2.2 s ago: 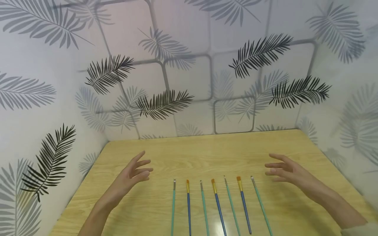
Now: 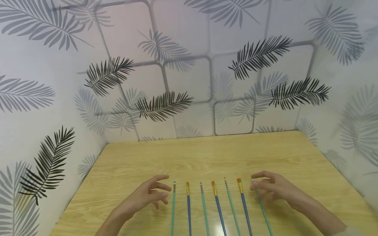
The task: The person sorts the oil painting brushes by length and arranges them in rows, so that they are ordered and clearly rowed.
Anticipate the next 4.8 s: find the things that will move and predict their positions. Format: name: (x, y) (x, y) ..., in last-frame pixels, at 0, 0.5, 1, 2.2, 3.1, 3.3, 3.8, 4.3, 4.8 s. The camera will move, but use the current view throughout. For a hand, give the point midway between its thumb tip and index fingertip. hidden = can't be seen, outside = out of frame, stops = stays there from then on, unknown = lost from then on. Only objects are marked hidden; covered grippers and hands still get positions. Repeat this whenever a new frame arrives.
left hand: (170, 179) (173, 181) (177, 184) (184, 193) (187, 193) (186, 194) (186, 196) (187, 199) (187, 200)
right hand: (250, 174) (250, 177) (249, 179) (246, 185) (245, 187) (245, 188) (242, 189) (241, 189) (240, 191)

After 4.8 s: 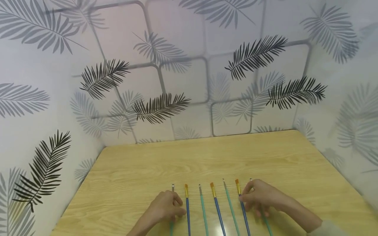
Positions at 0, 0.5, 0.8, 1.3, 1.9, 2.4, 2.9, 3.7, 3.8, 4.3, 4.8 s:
blue paintbrush: (188, 212) (188, 212) (188, 211) (189, 212) (189, 211) (190, 206) (188, 193) (185, 182) (185, 180) (183, 175) (182, 170)
blue paintbrush: (243, 208) (244, 208) (243, 208) (242, 208) (243, 203) (237, 196) (233, 189) (228, 182) (227, 182) (221, 177) (215, 168)
left hand: (186, 202) (187, 201) (190, 202) (189, 204) (191, 202) (192, 194) (191, 182) (188, 174) (188, 172) (185, 166) (183, 162)
right hand: (238, 191) (238, 195) (237, 197) (237, 199) (236, 191) (232, 186) (226, 178) (222, 172) (221, 172) (216, 167) (212, 160)

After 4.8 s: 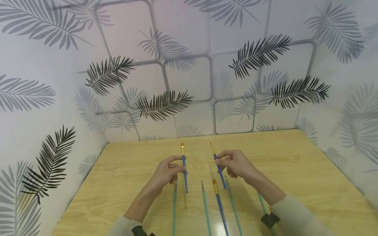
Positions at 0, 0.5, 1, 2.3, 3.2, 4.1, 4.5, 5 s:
blue paintbrush: (185, 167) (185, 162) (185, 158) (186, 153) (184, 156) (187, 158) (189, 160) (190, 160)
blue paintbrush: (218, 165) (214, 158) (209, 152) (205, 150) (205, 153) (201, 159) stops
left hand: (186, 159) (187, 153) (187, 150) (187, 146) (186, 149) (189, 151) (191, 154) (192, 156)
right hand: (214, 158) (211, 150) (207, 145) (204, 144) (203, 147) (201, 152) (199, 153) (200, 156)

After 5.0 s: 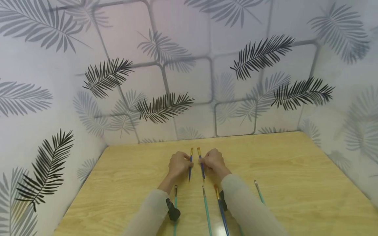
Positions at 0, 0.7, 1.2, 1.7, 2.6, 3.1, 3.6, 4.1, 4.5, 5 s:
left hand: (192, 159) (193, 163) (193, 162) (188, 152) (195, 152) (200, 155) (201, 160) (200, 165) (199, 168) (199, 172)
right hand: (201, 159) (201, 159) (205, 151) (208, 150) (211, 150) (211, 153) (212, 155) (213, 160) (215, 162) (214, 164)

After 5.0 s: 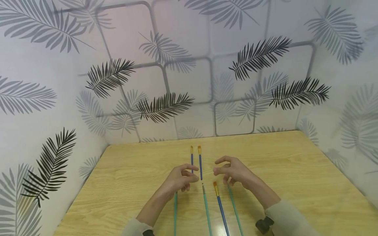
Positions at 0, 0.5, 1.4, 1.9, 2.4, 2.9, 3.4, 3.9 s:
left hand: (199, 170) (202, 174) (200, 182) (196, 187) (198, 192) (201, 195) (203, 194) (204, 197)
right hand: (214, 162) (215, 167) (216, 170) (218, 175) (218, 179) (218, 184) (218, 187) (217, 188)

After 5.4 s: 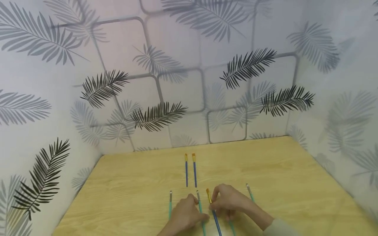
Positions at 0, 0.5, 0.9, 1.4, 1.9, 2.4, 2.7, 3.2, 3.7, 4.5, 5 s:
blue paintbrush: (216, 218) (216, 218) (215, 217) (216, 216) (216, 211) (215, 203) (214, 198) (215, 191) (216, 185) (209, 174) (209, 171)
long green paintbrush: (202, 221) (203, 222) (200, 221) (199, 221) (194, 217) (190, 215) (188, 216) (186, 219) (183, 221) (180, 221) (180, 221)
left hand: (203, 203) (203, 202) (198, 207) (199, 205) (194, 201) (189, 200) (188, 201) (185, 202) (183, 205) (181, 204) (180, 203)
right hand: (210, 199) (211, 203) (211, 205) (213, 205) (214, 200) (211, 189) (211, 186) (212, 179) (213, 173) (207, 165) (207, 163)

